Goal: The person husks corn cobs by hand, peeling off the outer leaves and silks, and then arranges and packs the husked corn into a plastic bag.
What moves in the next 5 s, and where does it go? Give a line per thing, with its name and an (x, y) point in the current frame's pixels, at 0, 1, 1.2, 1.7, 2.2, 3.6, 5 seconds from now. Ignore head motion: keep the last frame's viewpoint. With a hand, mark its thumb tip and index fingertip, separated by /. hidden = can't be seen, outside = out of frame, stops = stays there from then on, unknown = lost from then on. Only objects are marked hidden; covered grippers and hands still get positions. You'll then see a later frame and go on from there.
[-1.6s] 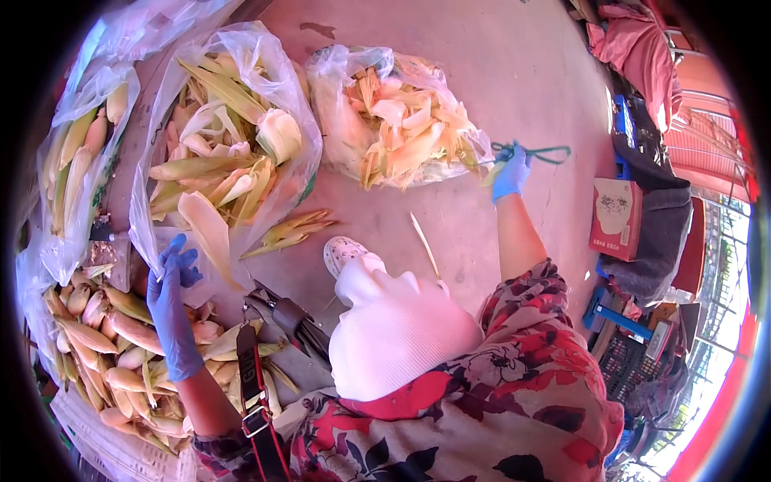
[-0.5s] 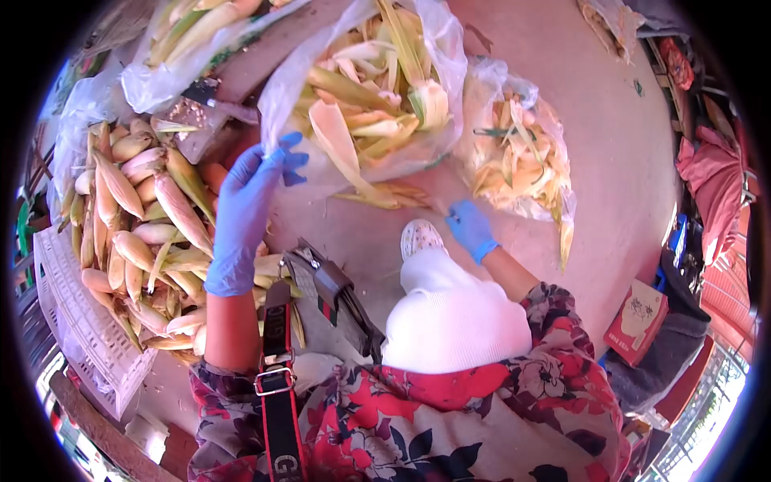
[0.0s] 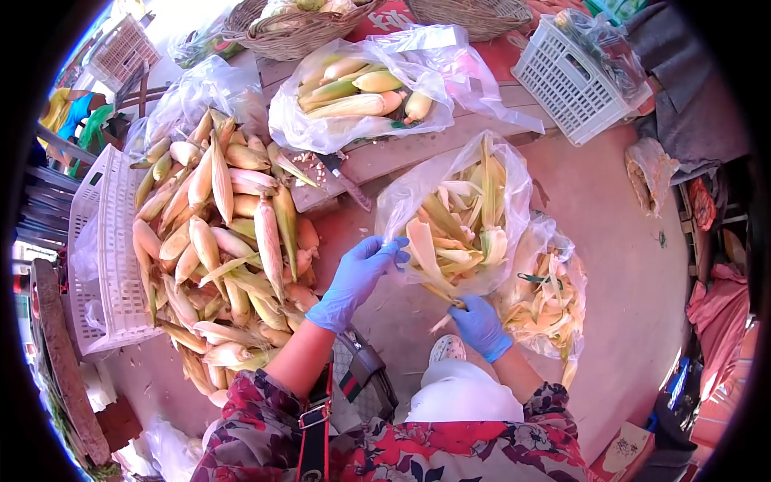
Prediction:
clear plastic bag of green husks: (458, 217) (450, 230) (457, 214) stops
pale yellow-green corn cob: (269, 245) (269, 245) (269, 245) (269, 245) (235, 269) (189, 249) (164, 245)
left hand: (393, 243)/(403, 242) (312, 143)/(316, 152) (309, 224)/(307, 232) (152, 254)/(153, 250) (177, 279)/(168, 268) (152, 230)/(165, 215) (156, 237)/(174, 216)
right hand: (458, 315)/(452, 307) (409, 203)/(401, 189) (337, 250)/(329, 242) (254, 276)/(249, 263) (248, 301)/(221, 271) (178, 233)/(180, 223) (184, 270)/(187, 245)

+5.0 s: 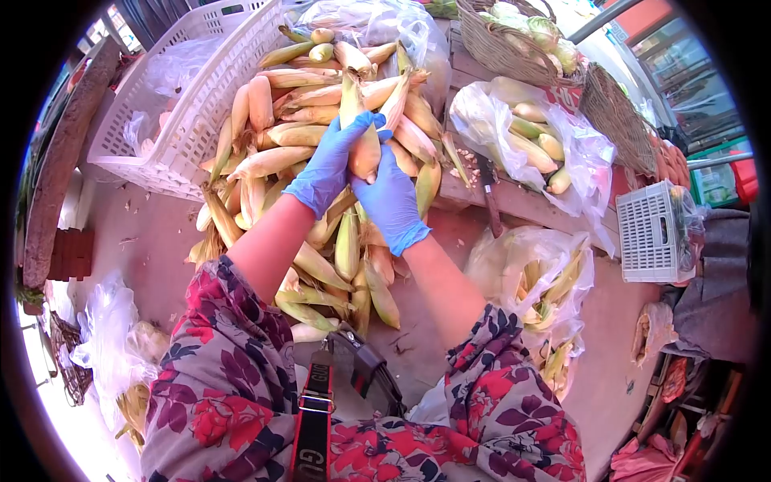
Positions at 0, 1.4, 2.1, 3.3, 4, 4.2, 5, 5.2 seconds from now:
pale yellow-green corn cob: (359, 129) (484, 139) (532, 133) (538, 146) stops
corn cob with brown silk: (272, 161) (272, 161) (274, 162) (363, 123) (446, 149) (506, 181) (462, 154) (444, 145)
left hand: (363, 115)/(377, 112) (384, 123)/(406, 142) (311, 176)/(295, 187) (332, 67)/(365, 70) (383, 129)/(408, 139) (432, 235)/(433, 245) (451, 192)/(432, 157) (443, 189)/(437, 163)
right hand: (352, 169)/(372, 149) (549, 140)/(534, 132) (537, 150)/(537, 143) (363, 180)/(381, 149) (454, 127)/(434, 132) (540, 150)/(518, 145) (486, 138)/(473, 136) (470, 147)/(461, 138)

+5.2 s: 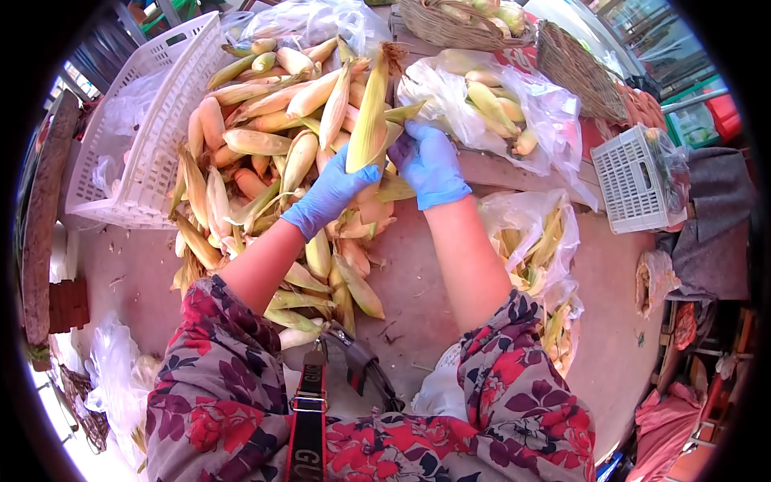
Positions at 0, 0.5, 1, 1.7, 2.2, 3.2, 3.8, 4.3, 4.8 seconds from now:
clear plastic bag of corn cobs: (484, 106) (484, 106) (484, 106) (484, 106) (484, 106) (473, 107) (477, 106) (503, 103) (610, 51)
corn cob with brown silk: (369, 120) (341, 163) (328, 150) (309, 149) (345, 173) (531, 121) (488, 95) (480, 75) outside
left hand: (381, 166)/(376, 142) (308, 99)/(331, 108) (297, 77)/(339, 91) (268, 78)/(295, 92) (375, 163)/(376, 149) (522, 132)/(530, 123) (440, 74)/(444, 76) (473, 93)/(478, 100) unknown
right hand: (408, 119)/(397, 113) (348, 135)/(340, 133) (319, 127)/(338, 116) (314, 209)/(317, 188) (347, 259)/(348, 257) (540, 144)/(542, 143) (551, 114)/(543, 115) (589, 124)/(582, 122) (703, 93)/(710, 105)

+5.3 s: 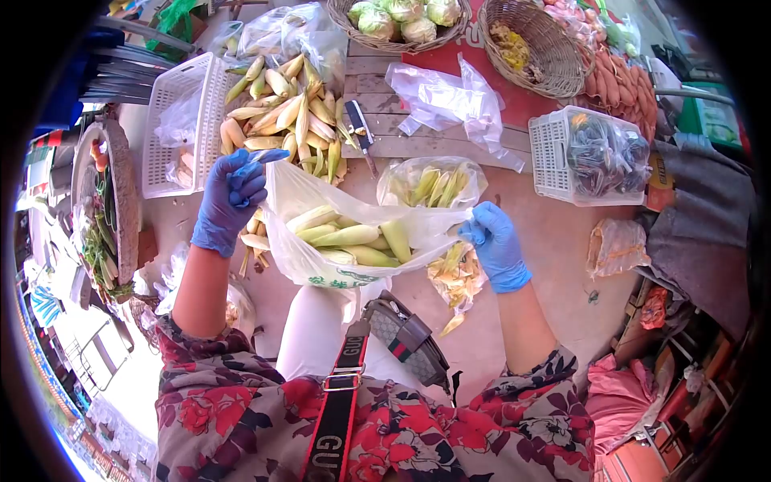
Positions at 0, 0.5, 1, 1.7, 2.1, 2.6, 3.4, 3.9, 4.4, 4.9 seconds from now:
clear plastic bag of corn cobs: (352, 235) (384, 104) (412, 76) (408, 92) (402, 98) (401, 110) (397, 110) (393, 106) (363, 101) (380, 110)
cream-colored corn cob: hidden hidden hidden hidden (418, 130) (401, 130) (417, 117) (408, 116) (381, 82) (369, 57)
left hand: (243, 152)/(273, 151) (300, 97)/(320, 102) (355, 65)/(366, 63) (356, 96)/(368, 101) (341, 79)/(360, 82) (362, 80)/(379, 92) (355, 77)/(370, 86) (357, 77)/(370, 86) (401, 128)/(390, 130) (367, 75)/(375, 88)
right hand: (478, 212)/(478, 220) (482, 139)/(484, 148) (488, 95)/(488, 101) (416, 107)/(414, 101) (400, 135)/(401, 127) (413, 127)/(416, 125) (423, 124)/(416, 119) (410, 122)/(412, 116) (385, 75)/(380, 81) (402, 60)/(394, 59)

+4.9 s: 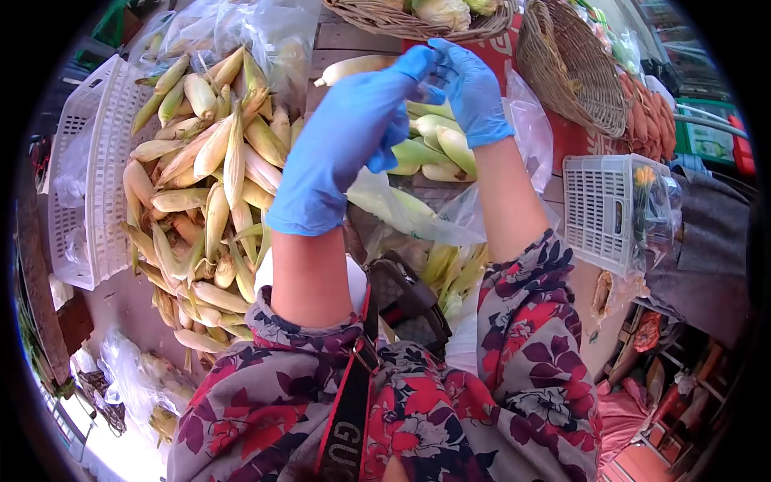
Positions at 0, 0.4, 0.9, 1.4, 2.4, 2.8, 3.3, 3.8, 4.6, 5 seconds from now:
clear plastic bag of corn cobs: (422, 163) (463, 160) (442, 152) (441, 142) (441, 137) (434, 136) (457, 146) (466, 144) (474, 136) (469, 135)
left hand: (421, 56)/(426, 102) (434, 140)/(407, 169) (349, 67)/(368, 90) (384, 57)/(397, 88) (338, 41)/(362, 52) (369, 44)/(393, 59) (402, 41)/(420, 75) (402, 43)/(423, 61) (379, 26)/(422, 35) (383, 27)/(426, 38)
right hand: (456, 48)/(434, 43) (391, 212)/(408, 179) (376, 157)/(396, 133) (373, 201)/(383, 177) (350, 153)/(370, 135) (384, 98)/(381, 92) (444, 170)/(454, 151) (453, 141)/(462, 128) (438, 117)/(447, 102) (424, 146)/(427, 127)

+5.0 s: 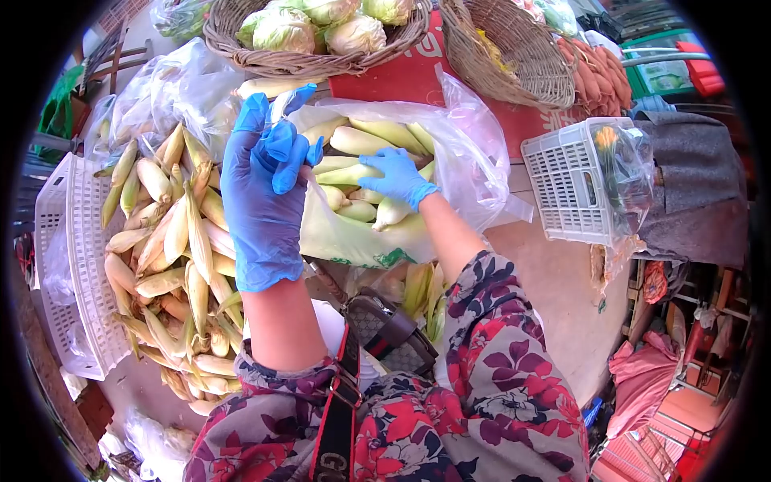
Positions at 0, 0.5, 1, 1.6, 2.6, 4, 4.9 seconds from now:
clear plastic bag of corn cobs: (373, 181) (371, 167) (360, 173) (407, 177) (397, 169) (403, 176) (385, 175)
light green corn cob: (420, 136) (420, 130) (389, 127) (491, 175) stops
light green corn cob: (388, 134) (388, 134) hidden hidden (416, 137) (392, 127) (406, 139)
left hand: (249, 106)/(303, 92) (266, 105)/(303, 103) (230, 114)/(270, 96) (259, 99)/(301, 86) (277, 102)/(327, 89) (286, 101)/(336, 92) (255, 109)/(305, 94)
right hand: (366, 182)/(366, 161) (413, 110)/(415, 106) (394, 149)/(401, 131) (477, 188)/(491, 191) (410, 147)/(418, 137) (383, 151)/(385, 139) (361, 158)/(366, 139)

